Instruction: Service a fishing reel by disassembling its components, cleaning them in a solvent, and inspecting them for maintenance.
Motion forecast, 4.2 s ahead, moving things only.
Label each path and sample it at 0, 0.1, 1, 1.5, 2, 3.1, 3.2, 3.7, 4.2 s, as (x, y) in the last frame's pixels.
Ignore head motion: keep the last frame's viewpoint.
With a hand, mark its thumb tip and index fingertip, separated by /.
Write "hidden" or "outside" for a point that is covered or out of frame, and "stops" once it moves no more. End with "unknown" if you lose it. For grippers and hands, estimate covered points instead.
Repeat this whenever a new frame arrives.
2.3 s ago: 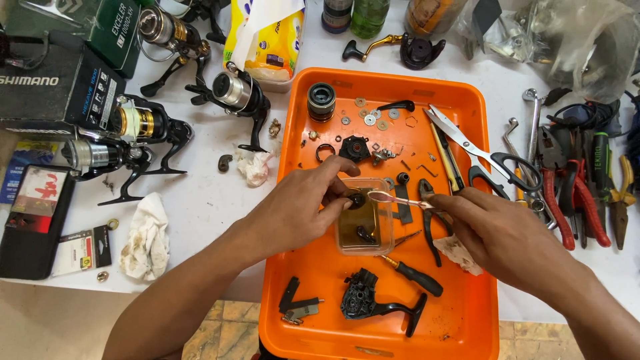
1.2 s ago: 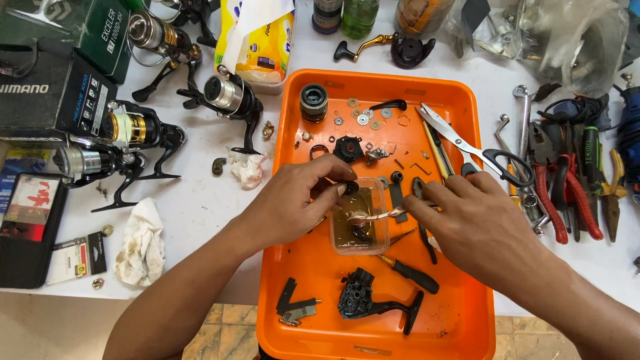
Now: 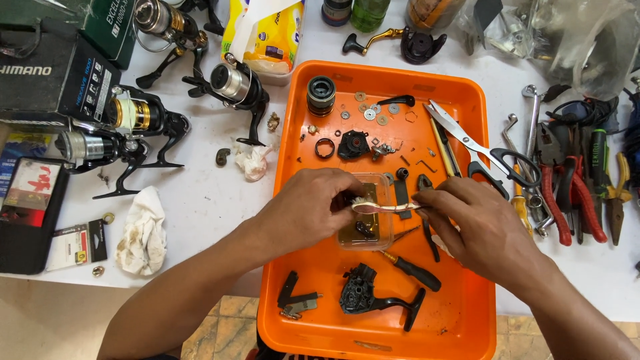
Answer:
pink and white toothbrush: (390, 208) (387, 207) (394, 199) (398, 203) (388, 206) (401, 205) (401, 201) (401, 204) (394, 200)

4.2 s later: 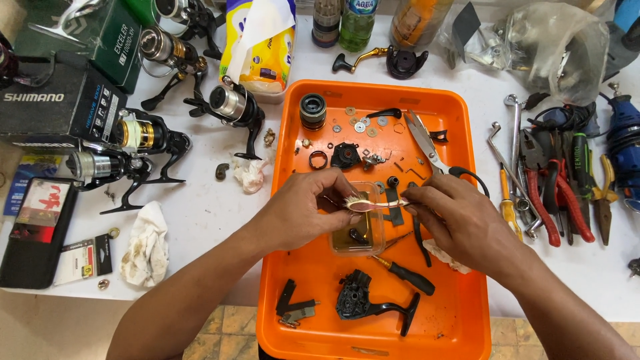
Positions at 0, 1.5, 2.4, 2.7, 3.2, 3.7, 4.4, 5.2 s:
pink and white toothbrush: (385, 205) (406, 207) (396, 207) (396, 204) (397, 209) (403, 205) (387, 210) (383, 220)
small black reel part: (337, 198) (350, 196) (353, 199) (352, 196) (353, 195) (354, 188) (352, 192) (342, 198)
left hand: (359, 220)/(358, 203) (350, 204)/(346, 191) (355, 210)/(356, 190) (353, 208)/(354, 189) (353, 205)/(356, 189) (346, 193)/(357, 181) (345, 189)/(357, 184) (341, 198)/(358, 192)
right hand: (411, 208)/(405, 194) (432, 217)/(427, 199) (423, 213)/(413, 203) (419, 214)/(413, 198) (423, 216)/(415, 201) (429, 214)/(427, 196) (415, 214)/(411, 198) (425, 202)/(419, 203)

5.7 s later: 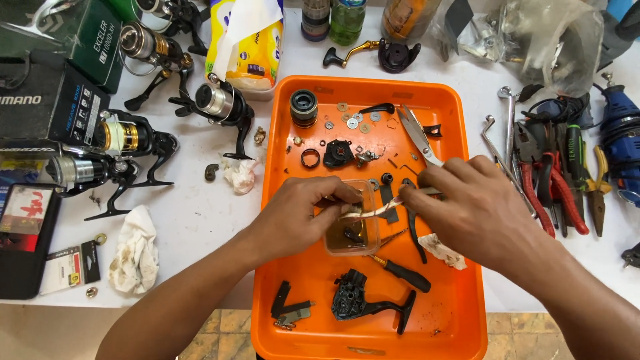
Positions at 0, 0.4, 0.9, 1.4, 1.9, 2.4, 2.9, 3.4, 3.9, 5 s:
pink and white toothbrush: (382, 210) (380, 220) (401, 204) (449, 108) (443, 91) (430, 85) (423, 93) stops
small black reel part: (338, 201) (347, 204) (346, 202) (347, 194) (347, 199) (346, 200) (347, 197) (353, 201) (357, 199) (357, 199)
black-handled screwdriver: (400, 272) (400, 272) (400, 272) (400, 272) (400, 272) (400, 272) (400, 272) (394, 265) (411, 209) (396, 213)
left hand: (339, 206)/(358, 200) (337, 204)/(354, 199) (337, 198)/(357, 195) (351, 205)/(357, 189) (353, 208)/(358, 188) (349, 210)/(360, 191) (349, 208)/(363, 188) (357, 210)/(364, 191) (363, 211)/(367, 185) (363, 210)/(368, 175)
right hand: (425, 189)/(411, 195) (433, 198)/(405, 205) (431, 210)/(427, 192) (461, 127)/(463, 121) (455, 107)/(460, 104) (443, 103)/(448, 91) (440, 118)/(450, 96) (392, 269)/(408, 266) (411, 220)/(386, 188) (389, 219)/(374, 184)

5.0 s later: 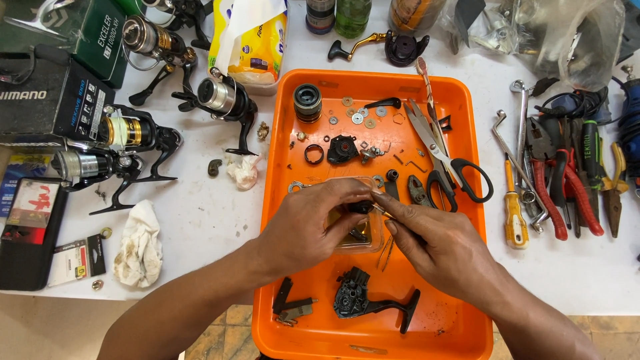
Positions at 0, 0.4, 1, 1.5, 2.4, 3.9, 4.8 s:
small black reel part: (359, 207) (356, 211) (356, 214) (358, 220) (359, 222) (362, 212) (362, 211)
left hand: (365, 219)/(370, 183) (360, 217)/(371, 191) (361, 224)/(373, 188) (365, 226)/(372, 218) (370, 225)/(381, 218) (363, 224)/(371, 206) (372, 221)/(373, 208)
right hand: (392, 227)/(376, 191) (387, 227)/(371, 192) (385, 231)/(368, 196) (393, 234)/(386, 225) (390, 227)/(380, 233) (397, 223)/(387, 222) (382, 225)/(383, 216)

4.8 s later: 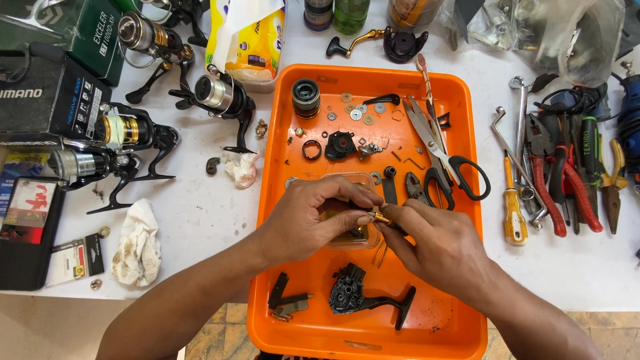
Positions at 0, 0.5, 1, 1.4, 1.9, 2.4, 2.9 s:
black-handled screwdriver: (396, 224) (402, 224) (399, 231) (402, 216) (404, 227) (412, 224) (414, 249)
left hand: (370, 218)/(371, 205) (372, 219)/(377, 199) (373, 220)/(371, 206) (371, 219)/(371, 201) (371, 222)/(374, 203) (365, 217)/(371, 190) (360, 226)/(367, 193)
right hand: (380, 222)/(381, 213) (385, 221)/(383, 214) (384, 216)/(378, 210) (383, 214)/(383, 204) (378, 224)/(384, 218) (390, 225)/(390, 218) (415, 255)/(414, 258)

